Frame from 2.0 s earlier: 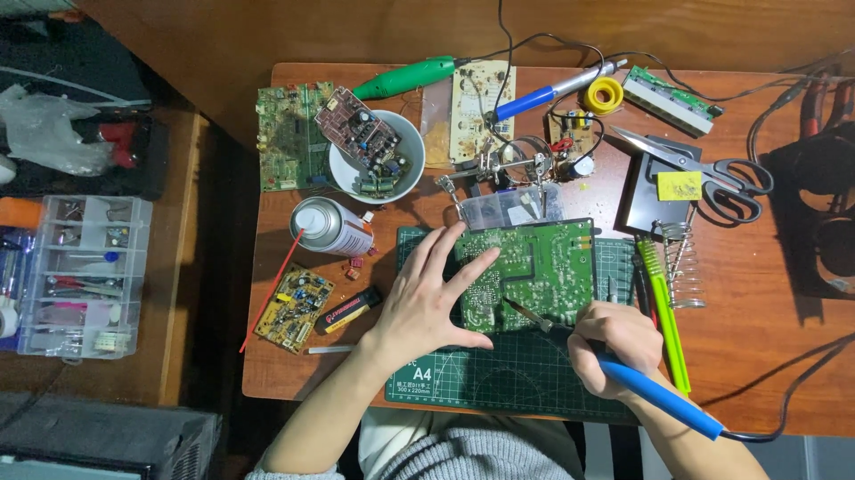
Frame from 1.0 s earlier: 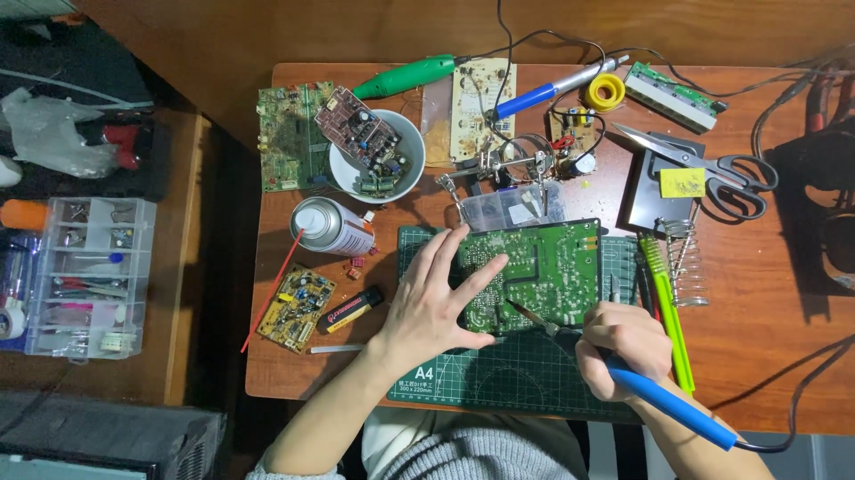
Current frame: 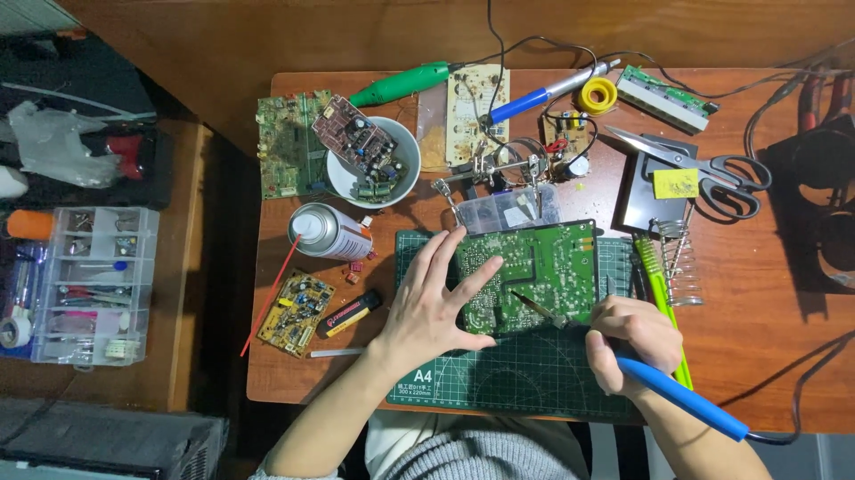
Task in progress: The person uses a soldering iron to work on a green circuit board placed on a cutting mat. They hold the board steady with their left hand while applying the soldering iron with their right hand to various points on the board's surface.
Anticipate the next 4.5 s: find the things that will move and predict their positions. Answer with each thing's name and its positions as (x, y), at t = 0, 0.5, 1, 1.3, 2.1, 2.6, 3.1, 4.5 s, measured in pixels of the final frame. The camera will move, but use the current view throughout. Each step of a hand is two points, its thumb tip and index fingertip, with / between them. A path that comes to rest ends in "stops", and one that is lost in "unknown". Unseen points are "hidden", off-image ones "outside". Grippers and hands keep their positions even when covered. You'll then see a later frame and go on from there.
blue-handled soldering iron: (641, 373) (636, 367) (630, 366) (636, 371) (666, 399) (680, 404) (683, 430) (614, 399)
left hand: (492, 345)/(497, 261) (492, 346)/(491, 254) (491, 347)/(494, 258) (494, 349)/(490, 254) (447, 266)/(450, 251) (462, 276)/(462, 263) (463, 275)/(461, 261) (475, 287)/(476, 261)
right hand: (591, 332)/(601, 342) (587, 326)/(595, 337) (585, 323)/(589, 333) (591, 330)/(597, 340) (612, 353)/(620, 369) (631, 356)/(636, 369) (645, 384)/(641, 386) (565, 356)/(567, 366)

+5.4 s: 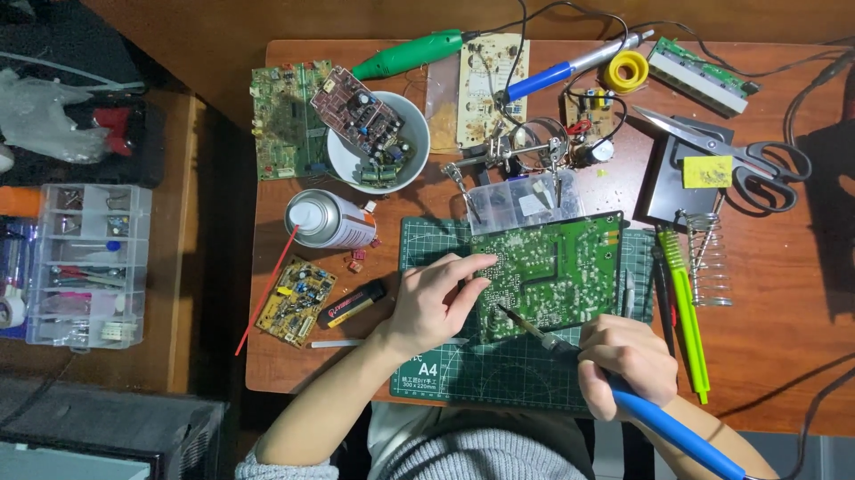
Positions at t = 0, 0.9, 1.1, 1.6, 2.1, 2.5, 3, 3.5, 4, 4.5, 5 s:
blue-handled soldering iron: (635, 405) (623, 395) stops
right hand: (582, 359)/(586, 369) (572, 352)/(575, 366) stops

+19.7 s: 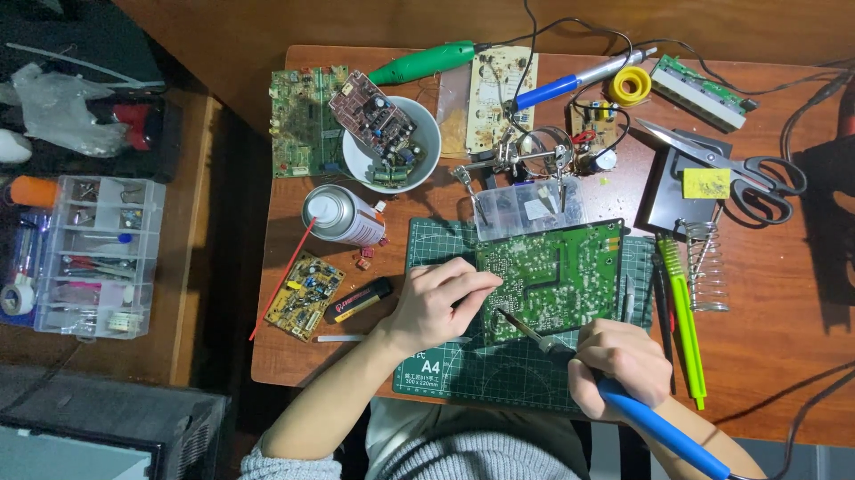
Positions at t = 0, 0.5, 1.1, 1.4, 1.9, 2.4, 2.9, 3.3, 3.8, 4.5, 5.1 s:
left hand: (491, 284)/(498, 282) (491, 284)/(498, 282) (489, 282)/(495, 278) (490, 282)/(497, 278) (489, 279)/(496, 277) (489, 279)/(496, 275) (488, 278)/(494, 274) (485, 273)/(488, 267) stops

